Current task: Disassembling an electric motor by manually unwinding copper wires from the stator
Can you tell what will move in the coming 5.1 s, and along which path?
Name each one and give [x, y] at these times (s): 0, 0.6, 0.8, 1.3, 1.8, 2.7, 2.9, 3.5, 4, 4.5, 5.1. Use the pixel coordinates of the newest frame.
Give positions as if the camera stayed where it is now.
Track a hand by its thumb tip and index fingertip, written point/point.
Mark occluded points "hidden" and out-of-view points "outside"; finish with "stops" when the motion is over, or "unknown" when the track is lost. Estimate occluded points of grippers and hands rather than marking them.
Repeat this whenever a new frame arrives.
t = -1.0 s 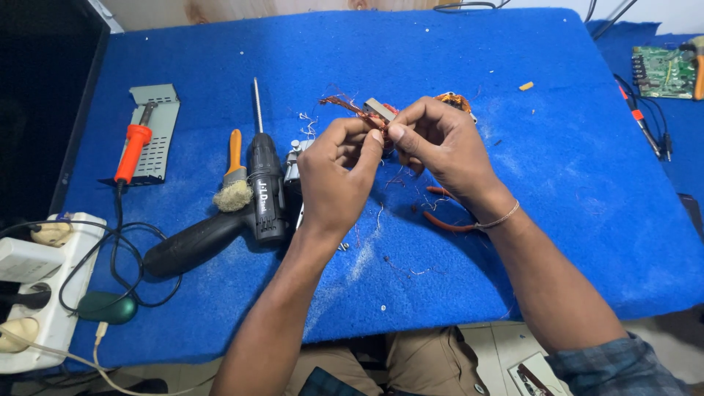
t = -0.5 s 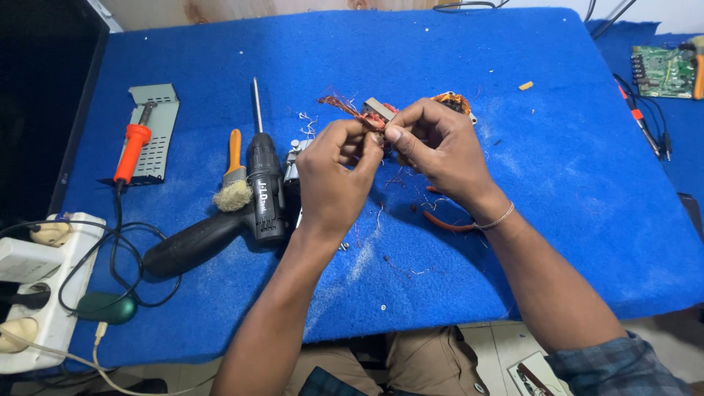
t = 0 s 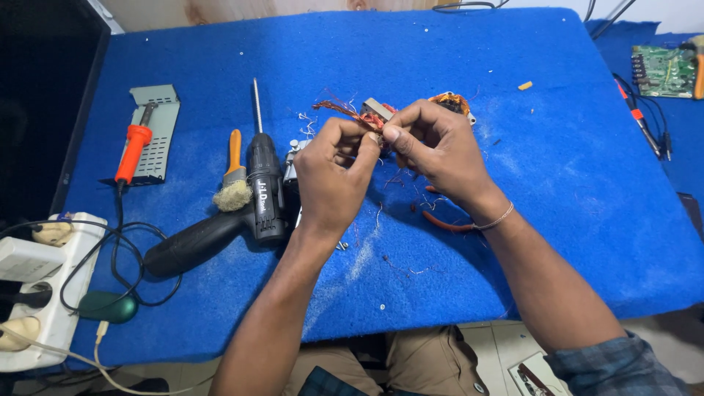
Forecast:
left hand: [369, 135]/[371, 135] [369, 137]/[369, 142] [363, 135]/[363, 135] [379, 135]/[377, 132] [376, 129]/[377, 131] [384, 131]/[383, 129] [384, 130]/[385, 126] [376, 125]/[375, 122] [373, 126]/[378, 123] [378, 126]/[379, 118] [370, 121]/[377, 115]
right hand: [388, 130]/[388, 131] [391, 130]/[391, 146] [394, 128]/[390, 142] [395, 129]/[382, 140] [392, 129]/[391, 145] [391, 128]/[392, 147] [395, 127]/[396, 145] [390, 125]/[391, 134] [389, 121]/[394, 121] [393, 123]/[396, 123] [379, 134]/[384, 128]

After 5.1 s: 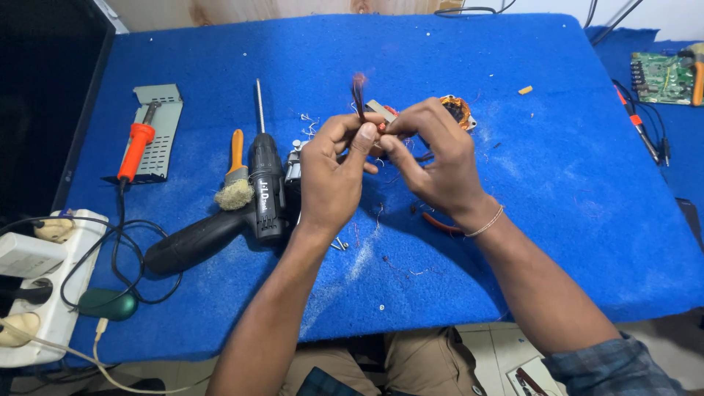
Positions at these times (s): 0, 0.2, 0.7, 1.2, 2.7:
left hand: [372, 122]/[379, 117] [371, 125]/[380, 120] [370, 124]/[379, 117] [373, 124]/[379, 114] [377, 136]/[379, 122]

